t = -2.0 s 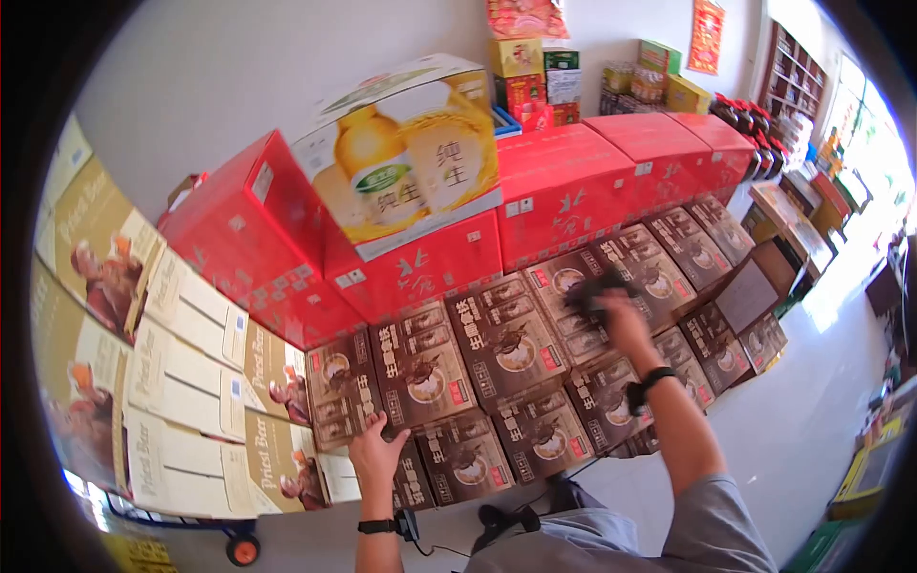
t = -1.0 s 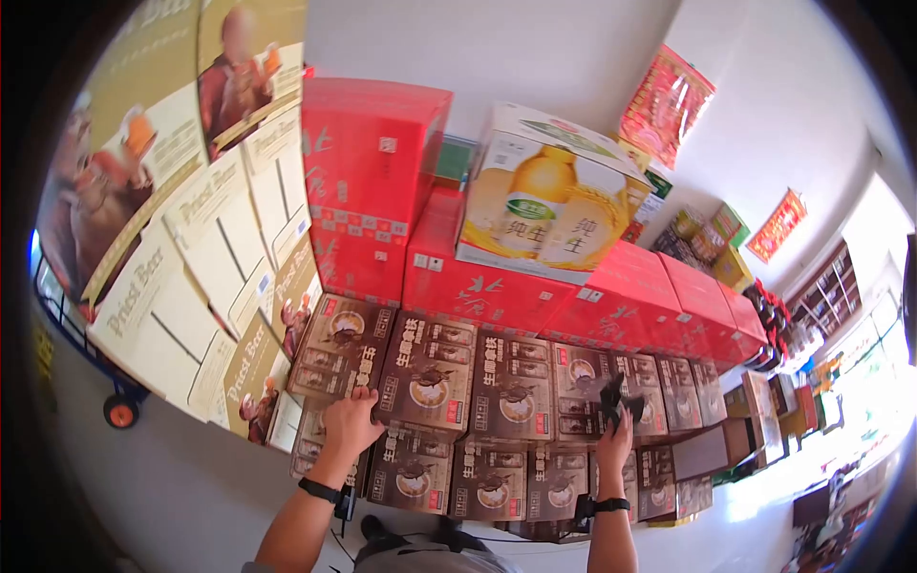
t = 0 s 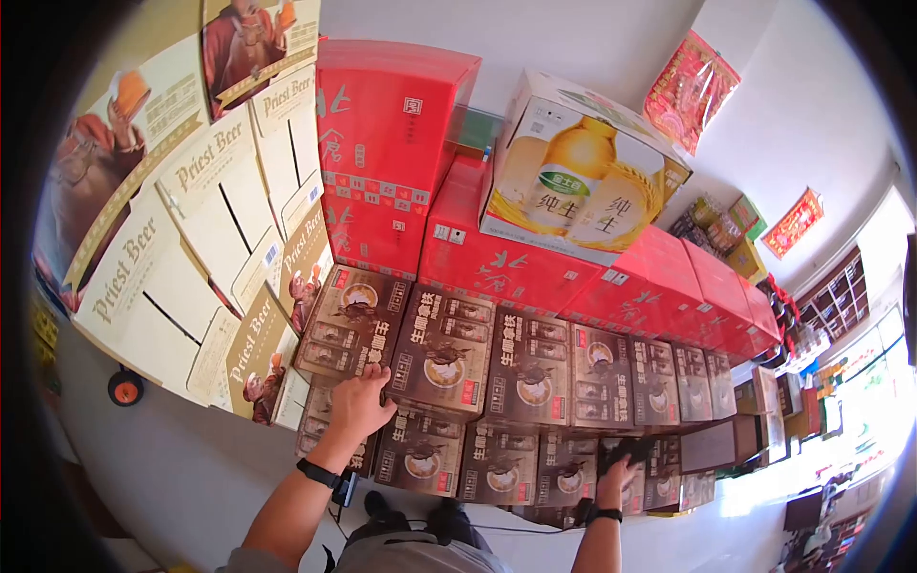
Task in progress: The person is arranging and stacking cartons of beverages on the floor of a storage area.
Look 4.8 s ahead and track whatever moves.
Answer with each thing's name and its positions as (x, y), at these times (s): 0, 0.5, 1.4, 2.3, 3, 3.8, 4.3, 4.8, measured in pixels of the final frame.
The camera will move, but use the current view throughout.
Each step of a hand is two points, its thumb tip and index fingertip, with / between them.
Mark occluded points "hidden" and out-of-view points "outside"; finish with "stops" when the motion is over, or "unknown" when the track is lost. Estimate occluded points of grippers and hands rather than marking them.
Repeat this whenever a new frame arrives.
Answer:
dark cleaning cloth: (628, 453) (364, 475) (310, 446) (443, 408) (644, 367) (658, 342) (651, 367) (564, 451)
left hand: (388, 403)/(385, 370) (393, 401)/(389, 369) (266, 492)/(270, 485) (355, 473)/(365, 477) (445, 402)/(445, 381) (461, 382)/(449, 368) (446, 382)/(441, 368) (448, 383)/(449, 359)
right hand: (626, 449)/(628, 449) (394, 476)/(393, 470) (305, 451)/(315, 454) (466, 416)/(474, 420) (650, 384)/(670, 366) (697, 375)/(699, 369) (667, 385)/(676, 375) (635, 465)/(615, 466)

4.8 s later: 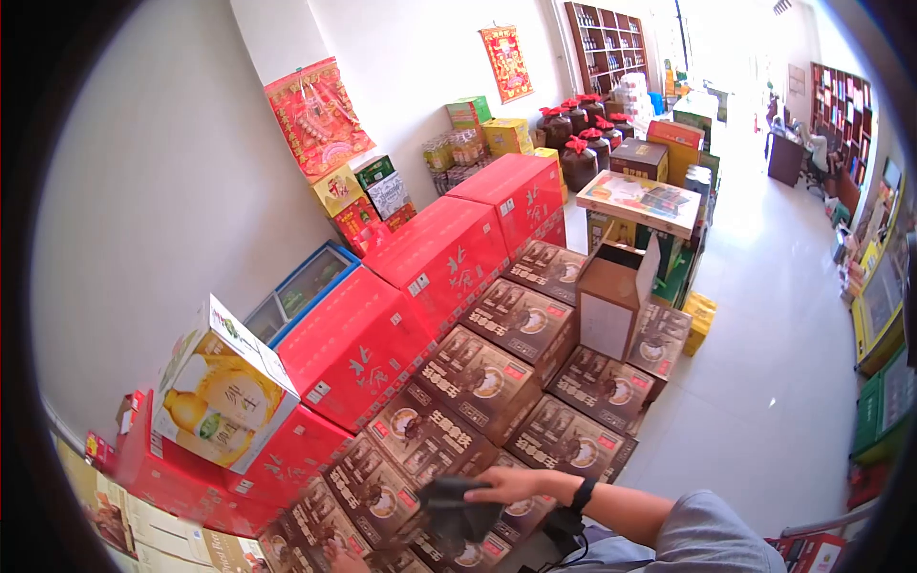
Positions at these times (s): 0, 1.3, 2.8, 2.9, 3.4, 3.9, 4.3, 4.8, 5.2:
dark cleaning cloth: (458, 509) (574, 398) stops
open brown coconut latte carton: (616, 298) (616, 298) (628, 303) (616, 316) (485, 486) outside outside outside outside
left hand: (346, 548)/(332, 535) (576, 348)/(566, 343) (586, 308)/(578, 310) (569, 330)/(560, 330) (419, 504)/(412, 497) outside outside outside outside
right hand: (469, 497)/(475, 500) (677, 268)/(674, 261) (669, 233)/(671, 252) (661, 244)/(665, 262) (523, 439)/(531, 455) outside (446, 567)/(424, 537) (486, 569)/(465, 556) outside/(425, 552)

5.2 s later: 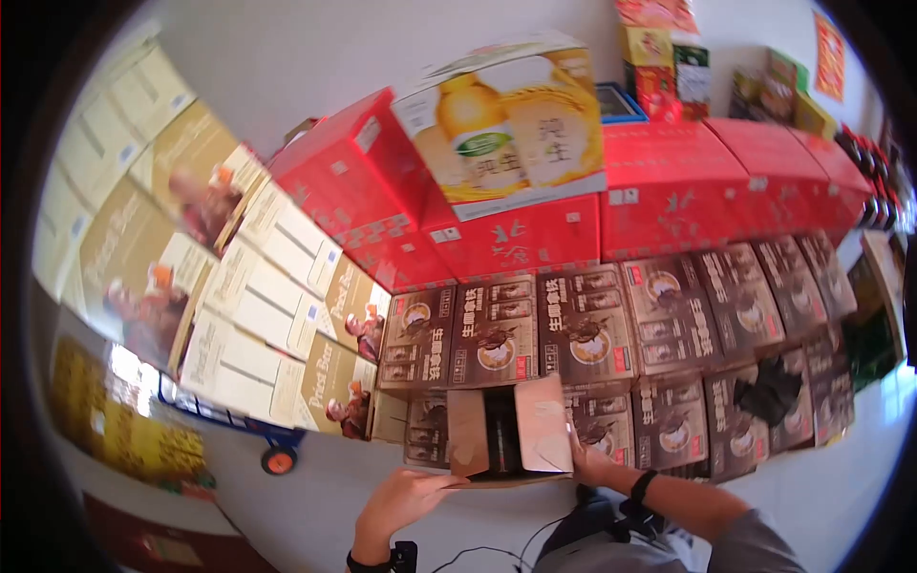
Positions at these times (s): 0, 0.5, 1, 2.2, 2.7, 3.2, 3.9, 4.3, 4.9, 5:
dark cleaning cloth: (768, 391) (768, 391) (768, 391) (785, 383) (855, 401) (811, 397) hidden hidden (866, 289) (843, 285)
open brown coconut latte carton: (509, 431) (430, 423) (407, 421) hidden hidden hidden hidden hidden hidden hidden
left hand: (453, 492)/(459, 482) (367, 462)/(347, 437) (426, 460)/(359, 451) (740, 405)/(736, 390) (751, 435)/(728, 411) (754, 437)/(737, 426) unknown
right hand: (561, 472)/(572, 421) (474, 470)/(497, 415) (445, 469)/(459, 417) (790, 409)/(789, 384) (857, 410)/(865, 387) (821, 418)/(821, 396) unknown

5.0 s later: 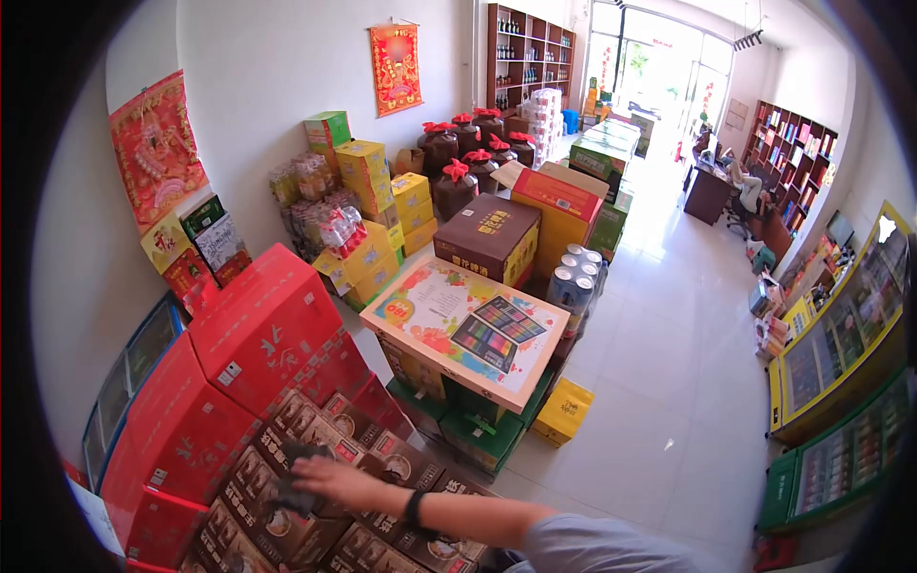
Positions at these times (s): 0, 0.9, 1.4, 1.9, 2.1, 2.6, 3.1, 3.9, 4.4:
dark cleaning cloth: (299, 478) (301, 417) (269, 434) (331, 390) (351, 411) (510, 488) (474, 465) (578, 416) (528, 428)
left hand: (281, 565)/(255, 560) (292, 565)/(251, 551) (290, 563)/(246, 549) (290, 561)/(245, 549) (290, 560)/(248, 548) (291, 561)/(253, 548) (307, 554)/(275, 543) unknown
right hand: (333, 496)/(302, 482) (333, 444)/(311, 422) (303, 448)/(286, 440) (354, 402)/(343, 386) (368, 431)/(348, 414) (519, 501)/(524, 497) (479, 480)/(487, 484) (584, 437)/(579, 423) (525, 453)/(514, 443)

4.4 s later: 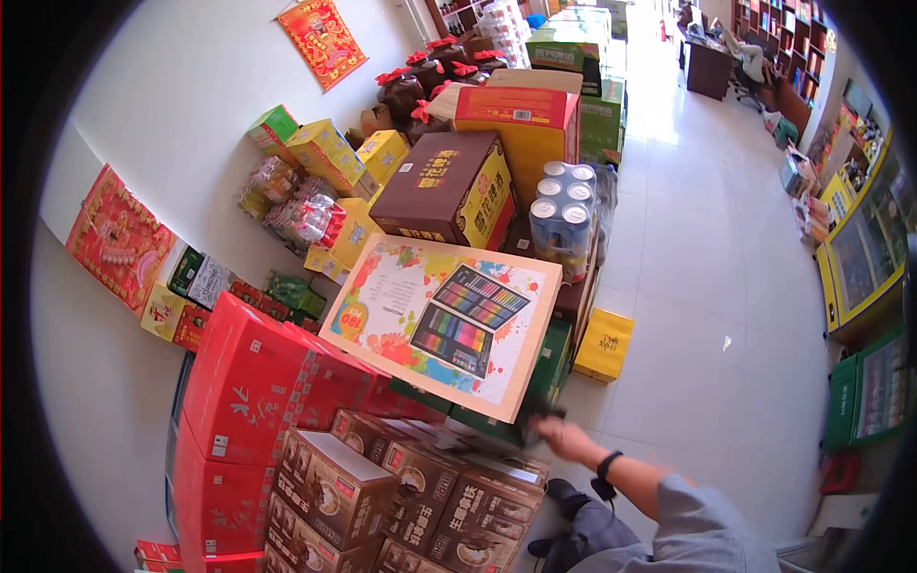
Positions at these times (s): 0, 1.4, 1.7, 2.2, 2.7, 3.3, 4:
dark cleaning cloth: (539, 420) (481, 524) (468, 543) outside outside outside outside
right hand: (548, 439)/(532, 430) (503, 526)/(489, 513) (492, 551)/(470, 541) outside outside outside outside

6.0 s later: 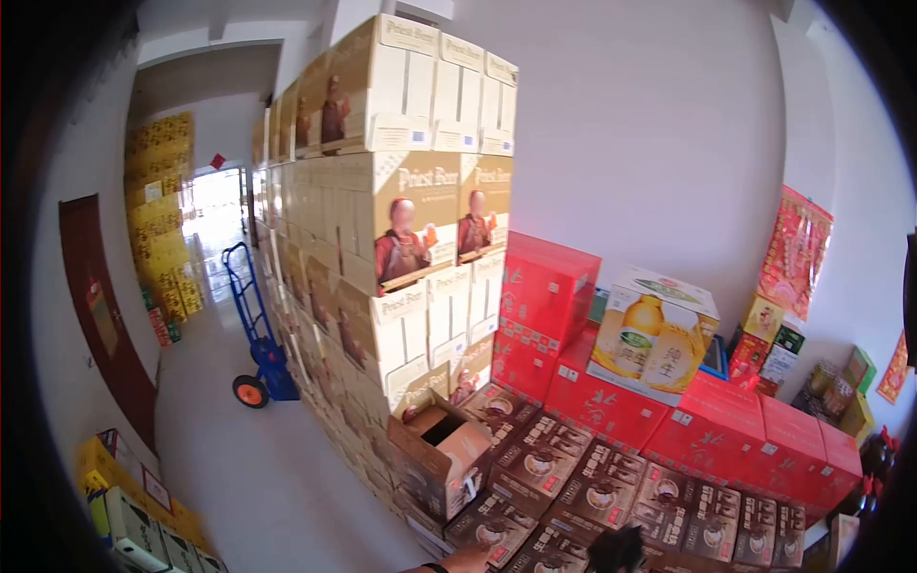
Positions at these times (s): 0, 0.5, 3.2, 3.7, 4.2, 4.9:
dark cleaning cloth: (616, 549) (620, 511) hidden hidden outside hidden
right hand: (634, 565)/(638, 557) (615, 530)/(618, 524) unknown

